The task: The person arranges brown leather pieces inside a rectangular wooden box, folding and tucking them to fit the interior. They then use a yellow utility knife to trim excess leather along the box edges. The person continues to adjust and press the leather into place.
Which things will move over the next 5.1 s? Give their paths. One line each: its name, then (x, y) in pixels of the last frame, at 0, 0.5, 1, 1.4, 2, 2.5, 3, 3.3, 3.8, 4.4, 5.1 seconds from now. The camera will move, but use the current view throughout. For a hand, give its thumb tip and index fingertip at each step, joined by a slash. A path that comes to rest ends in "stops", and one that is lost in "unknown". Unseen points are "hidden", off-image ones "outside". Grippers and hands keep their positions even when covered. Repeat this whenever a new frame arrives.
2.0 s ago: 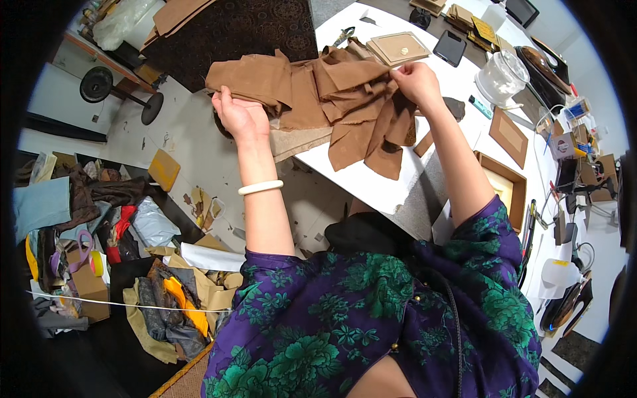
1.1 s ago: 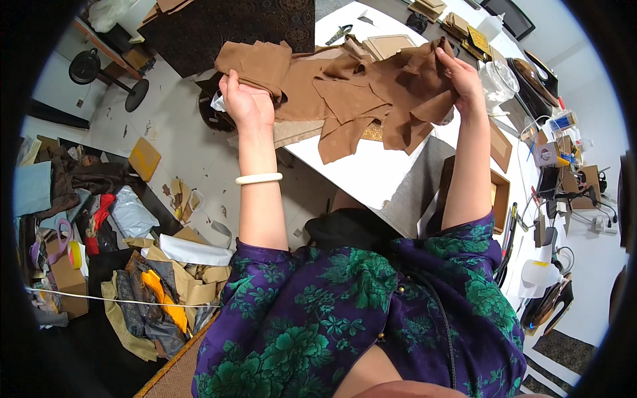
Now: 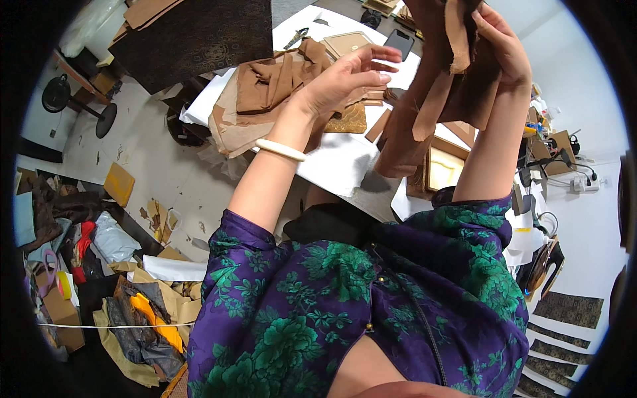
small brown leather piece: (474, 92) (455, 70) (353, 99) (356, 104) (425, 119) (452, 150) (450, 163) (426, 175) (431, 173) (432, 173) (445, 182)
large ragged brown leather piece: (423, 85) (350, 59) (292, 80) (287, 78) (281, 85) stops
dark stone weight: (394, 97) (394, 97) (394, 97) (394, 97) (394, 97) (394, 97) (394, 97) (394, 97) (394, 97) (394, 97) (428, 104)
left hand: (388, 78)/(399, 57) (301, 53)/(305, 48) (226, 52)/(230, 58) (248, 32)/(242, 34) (409, 120)/(408, 105) (458, 129)/(452, 126) (442, 135)/(431, 135) (417, 146)/(408, 143) (426, 163)/(427, 158) (424, 178)/(428, 163) (430, 122)/(430, 98)
right hand: (470, 10)/(454, 0) (452, 3)/outside (351, 52)/(345, 58) (359, 63)/(356, 71) (419, 54)/(403, 55) (486, 148)/(478, 141) (478, 155)/(477, 154) (450, 163)/(454, 162) (448, 163)/(453, 163) (448, 183)/(447, 174) (484, 170)/(489, 166)

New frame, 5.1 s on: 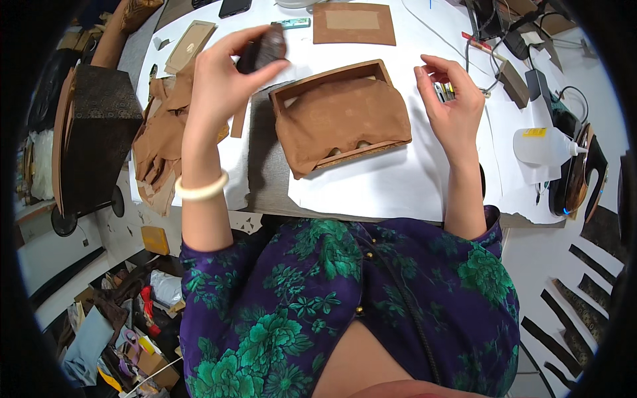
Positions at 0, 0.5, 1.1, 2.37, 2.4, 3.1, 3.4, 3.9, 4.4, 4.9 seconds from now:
small brown leather piece: (340, 119) (340, 119) (340, 119) (317, 138) (316, 138) (323, 129) (328, 118) (332, 125) stops
dark stone weight: (264, 50) (345, 116) (346, 114) (324, 116) (324, 116) (327, 114) hidden hidden hidden hidden
left hand: (283, 67)/(269, 35) (346, 134)/(347, 96) (338, 129)/(342, 101) (291, 120)/(288, 105) (290, 122)/(288, 108) (306, 106)/(302, 88) (271, 119)/(283, 112) (307, 147)/(299, 142) (316, 152)/(301, 153) (326, 152)/(308, 155)
right hand: (415, 72)/(422, 61) (406, 75)/(410, 63) (393, 87)/(394, 71) (345, 123)/(337, 108) (340, 125)/(331, 108) (326, 135)/(305, 86) (332, 110)/(333, 102) (323, 117)/(323, 105) (324, 129)/(324, 116) (329, 126)/(323, 114)

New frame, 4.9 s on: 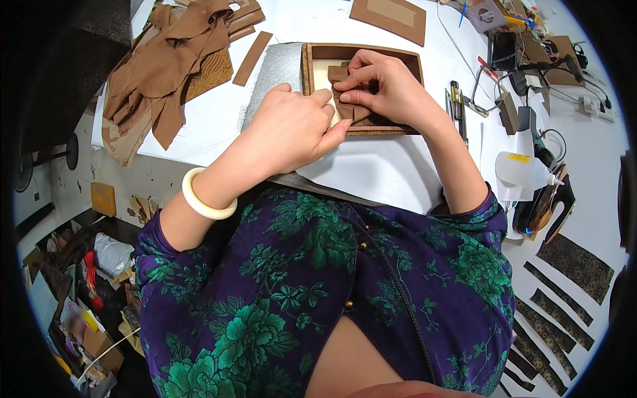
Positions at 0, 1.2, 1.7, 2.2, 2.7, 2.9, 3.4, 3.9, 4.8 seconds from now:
small brown leather piece: (350, 98) (355, 106) (368, 106) (383, 112) (380, 118) (387, 110) (381, 113) (361, 87) (359, 97)
left hand: (338, 124)/(315, 123) (323, 73)/(327, 61) (361, 76)/(364, 56) (366, 111)/(371, 90) (365, 113)/(369, 94) (364, 103)/(361, 89) (367, 102)/(368, 86) (398, 143)/(408, 124) (364, 98)/(364, 77)
right hand: (344, 100)/(340, 86) (348, 102)/(348, 93) (390, 77)/(390, 70) (403, 82)/(389, 71) (396, 80)/(378, 69) (418, 80)/(416, 68) (391, 91)/(407, 88) (376, 68)/(377, 45) (397, 83)/(403, 58)

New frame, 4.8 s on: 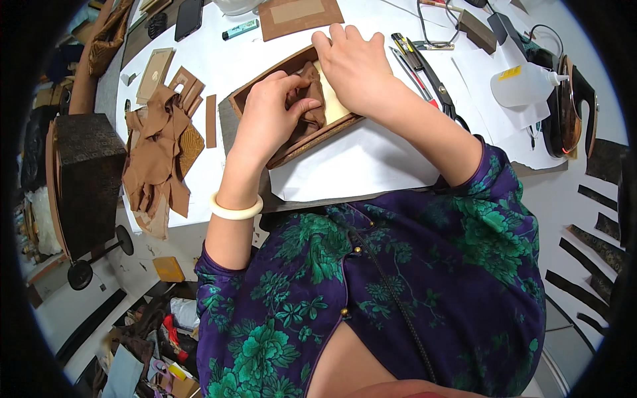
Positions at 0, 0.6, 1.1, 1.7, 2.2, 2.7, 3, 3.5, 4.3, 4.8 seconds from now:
small brown leather piece: (310, 104) (311, 101) (311, 101) (312, 104) (306, 110) (305, 110) (296, 113) (310, 99) (325, 81) (323, 78)
left hand: (314, 102)/(304, 84) (307, 101)/(316, 80) (306, 103)/(312, 80) (307, 104)/(307, 87) (287, 78)/(285, 61) (276, 131)/(293, 119) (274, 133)/(286, 110) (307, 114)/(300, 101) (303, 102)/(303, 93) (309, 100)/(305, 92)
right hand: (340, 70)/(329, 45) (357, 90)/(356, 81) (350, 79)/(352, 75) (341, 76)/(348, 74) (326, 105)/(307, 94) (326, 106)/(308, 104) (320, 114)/(316, 102) (319, 92)/(320, 83) (300, 177)/(289, 148) (320, 147)/(310, 130)

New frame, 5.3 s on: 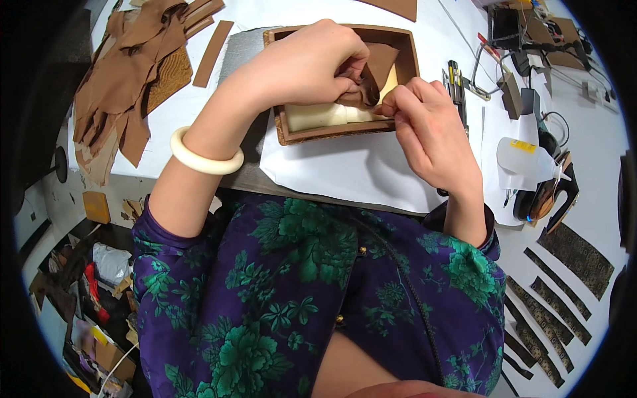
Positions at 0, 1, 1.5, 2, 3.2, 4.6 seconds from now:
small brown leather piece: (372, 72) (374, 67) (368, 68) (369, 68) (372, 79) (332, 89)
left hand: (342, 83)/(341, 72) (355, 99)/(353, 78) (357, 93)/(336, 78) (356, 89)/(339, 71) (358, 87)/(344, 78) (319, 106)/(317, 96)
right hand: (398, 125)/(392, 114) (391, 88)/(378, 83) (390, 119)/(398, 119) (389, 116)/(396, 120) (375, 87)/(370, 59) (351, 102)/(364, 88)

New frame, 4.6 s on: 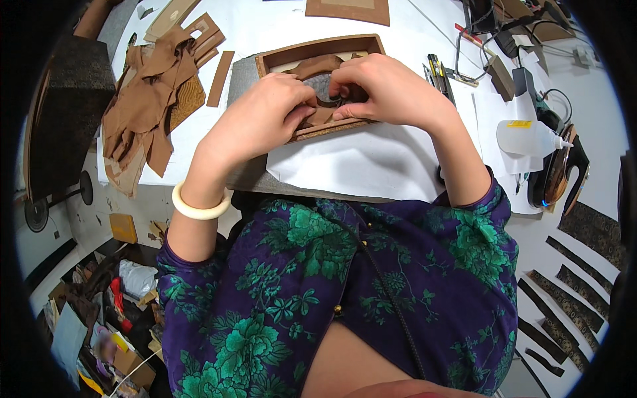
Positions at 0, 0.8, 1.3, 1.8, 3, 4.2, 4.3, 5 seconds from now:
small brown leather piece: (320, 98) (326, 86) (324, 82) (324, 81) (325, 92) (328, 105) (326, 107) (312, 108)
left hand: (311, 113)/(309, 105) (312, 98)/(316, 91) (301, 106)/(317, 101) (305, 97)/(318, 93) (307, 109)/(320, 101) (277, 113)/(296, 110) (276, 109)/(295, 104) (290, 83)/(273, 70)
right hand: (339, 106)/(349, 92) (347, 96)/(344, 88) (345, 97)/(344, 92) (342, 91)/(342, 84) (350, 100)/(345, 86) (347, 85)/(335, 72) (340, 84)/(327, 69) (319, 100)/(318, 74)

